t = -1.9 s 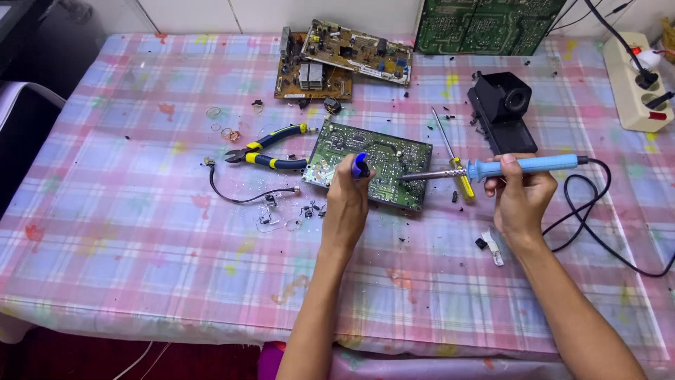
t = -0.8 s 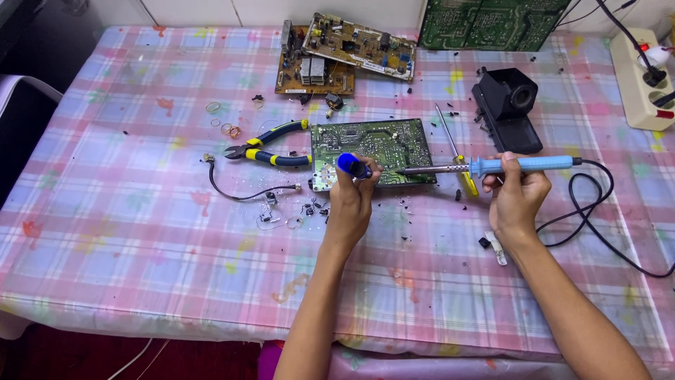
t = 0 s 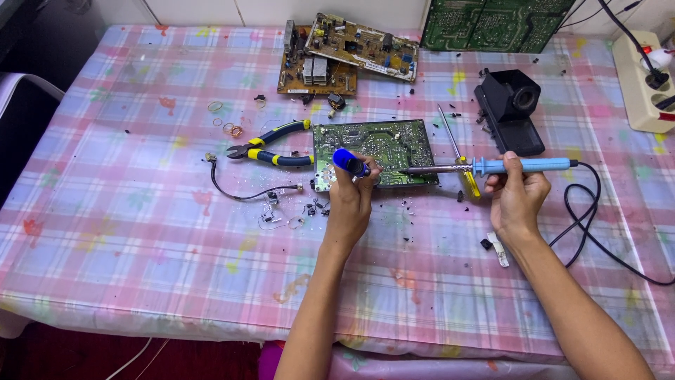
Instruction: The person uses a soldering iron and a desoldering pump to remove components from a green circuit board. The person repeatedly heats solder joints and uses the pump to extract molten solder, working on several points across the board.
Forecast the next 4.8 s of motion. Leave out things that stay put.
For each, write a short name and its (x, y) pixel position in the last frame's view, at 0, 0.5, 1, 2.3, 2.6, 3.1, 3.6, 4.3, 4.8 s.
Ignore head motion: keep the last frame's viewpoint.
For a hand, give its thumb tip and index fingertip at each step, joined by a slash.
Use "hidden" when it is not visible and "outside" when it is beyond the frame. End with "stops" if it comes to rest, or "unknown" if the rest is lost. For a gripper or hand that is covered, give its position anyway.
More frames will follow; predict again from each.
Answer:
light blue soldering iron: (491, 167) (486, 191) (489, 193) (467, 220) (464, 221) (487, 193) (494, 191) stops
blue desoldering pump: (352, 164) (352, 162) (349, 163) (356, 170) (354, 170) (355, 170) (368, 152) (385, 139) (351, 156)
left hand: (374, 171)/(366, 161) (370, 172)/(363, 158) (372, 171)/(362, 156) (380, 171)/(373, 160) (381, 172)/(372, 161) (380, 171)/(372, 160) (394, 158)/(387, 148) (406, 152)/(399, 145) (377, 162)/(370, 153)
right hand: (506, 153)/(499, 161) (496, 189)/(491, 184) (495, 187)/(487, 187) (471, 227)/(471, 226) (470, 229)/(469, 225) (502, 184)/(496, 190) (509, 181)/(504, 186) stops

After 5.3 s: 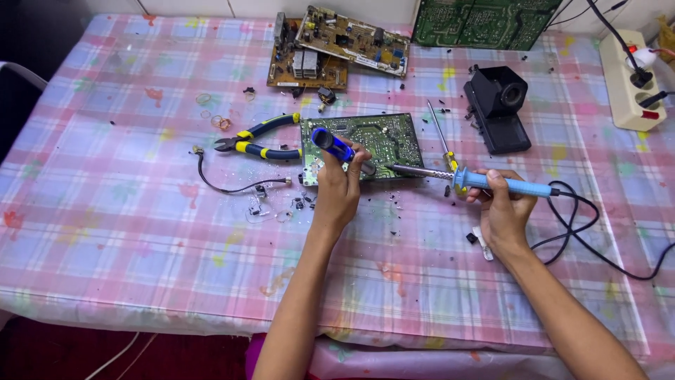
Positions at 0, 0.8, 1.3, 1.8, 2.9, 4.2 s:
light blue soldering iron: (474, 180) (470, 181) (476, 181) (473, 179) (448, 213) (472, 189)
blue desoldering pump: (335, 147) (338, 146) (337, 147) (338, 145) (339, 150) (296, 157)
left hand: (363, 154)/(355, 145) (366, 153)/(357, 146) (365, 153)/(356, 146) (364, 152)/(357, 146) (364, 157)/(356, 147) (287, 156)/(312, 158)
right hand: (489, 170)/(484, 175) (486, 172)/(479, 178) (492, 170)/(486, 177) (489, 169)/(483, 174) (454, 220)/(455, 216) (490, 181)/(481, 185)

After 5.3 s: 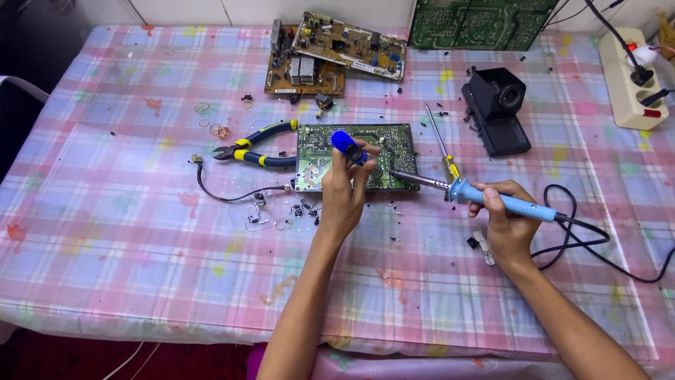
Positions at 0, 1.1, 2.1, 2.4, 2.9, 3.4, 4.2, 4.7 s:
light blue soldering iron: (471, 193) (470, 190) (468, 170) (470, 169) (472, 172) (470, 160) (441, 221) (466, 192)
blue desoldering pump: (350, 149) (339, 146) (341, 146) (337, 145) (333, 145) (330, 146) stops
left hand: (373, 160)/(365, 146) (361, 160)/(350, 149) (362, 160)/(350, 148) (359, 159)/(347, 150) (356, 158)/(345, 149) stops
right hand: (489, 185)/(479, 188) (487, 181)/(478, 187) (481, 154)/(477, 165) (484, 153)/(479, 164) (489, 155)/(482, 166) (480, 144)/(476, 153) (443, 239)/(449, 232) (482, 175)/(472, 188)

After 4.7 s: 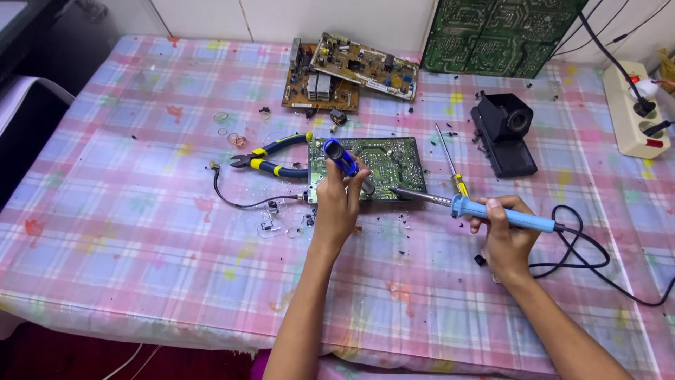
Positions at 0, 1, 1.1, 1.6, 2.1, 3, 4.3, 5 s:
light blue soldering iron: (475, 209) (444, 243) (447, 239) (478, 197) (478, 193) (474, 197) (470, 208) (477, 195)
blue desoldering pump: (344, 159) (342, 159) (343, 159) (347, 162) (346, 160) (351, 174) (351, 166) (362, 170)
left hand: (367, 170)/(357, 160) (365, 171)/(355, 162) (366, 170)/(356, 161) (370, 173)/(359, 163) (369, 173)/(359, 162) (373, 179)/(364, 168) (372, 176)/(361, 165) (382, 180)/(372, 171)
right hand: (491, 194)/(481, 206) (443, 254)/(446, 251) (449, 248)/(452, 247) (495, 181)/(487, 196) (494, 181)/(488, 191) (489, 181)/(484, 190) (479, 195)/(475, 207) (496, 178)/(488, 189)

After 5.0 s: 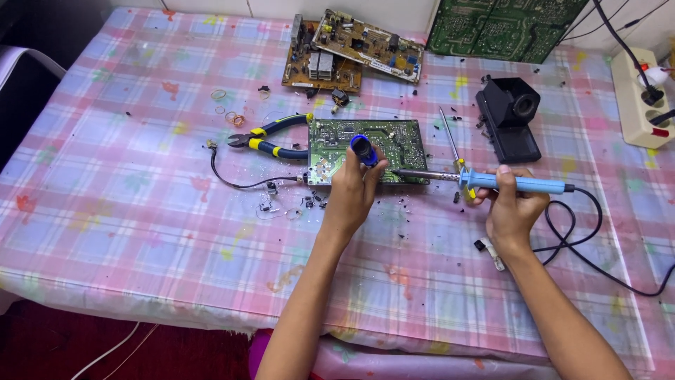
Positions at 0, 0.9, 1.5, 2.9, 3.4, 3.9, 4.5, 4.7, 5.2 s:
light blue soldering iron: (481, 180) (481, 178) (484, 183) (483, 179) (482, 181) (481, 182) (446, 139) (442, 137) (420, 123)
blue desoldering pump: (365, 151) (362, 147) (355, 148) (368, 155) (363, 154) (362, 152) (358, 149) (359, 147) (348, 151)
right hand: (501, 163)/(492, 174) (502, 163)/(495, 175) (503, 167)/(497, 180) (500, 166)/(495, 178) (500, 166)/(496, 179) (500, 165)/(495, 180) (439, 127)/(450, 140) (438, 131)/(441, 136) (403, 122)/(412, 122)

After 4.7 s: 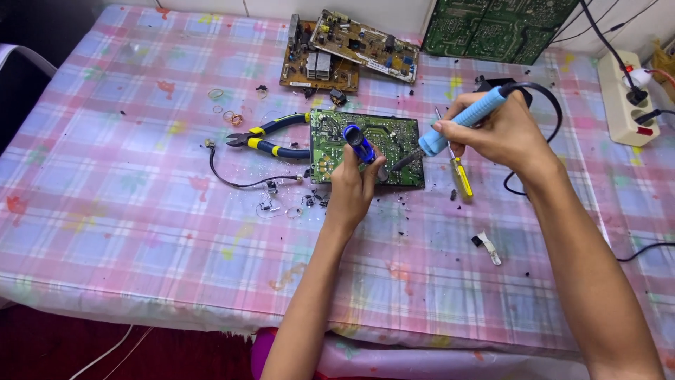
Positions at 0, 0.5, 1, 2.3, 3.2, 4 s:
light blue soldering iron: (444, 134) (423, 120) (424, 121) (472, 151) (478, 160) (481, 158)
blue desoldering pump: (361, 145) (351, 148) (320, 155) (362, 154) stops
left hand: (382, 160)/(371, 153) (375, 160)/(365, 150) (338, 157)/(334, 147) (386, 160)/(372, 145) (387, 162)/(374, 151) (384, 166)/(374, 154)
right hand: (440, 128)/(443, 133) (406, 120)/(415, 119) (417, 128)/(415, 120) (475, 138)/(473, 145) (489, 142)/(486, 154) (497, 144)/(495, 157)

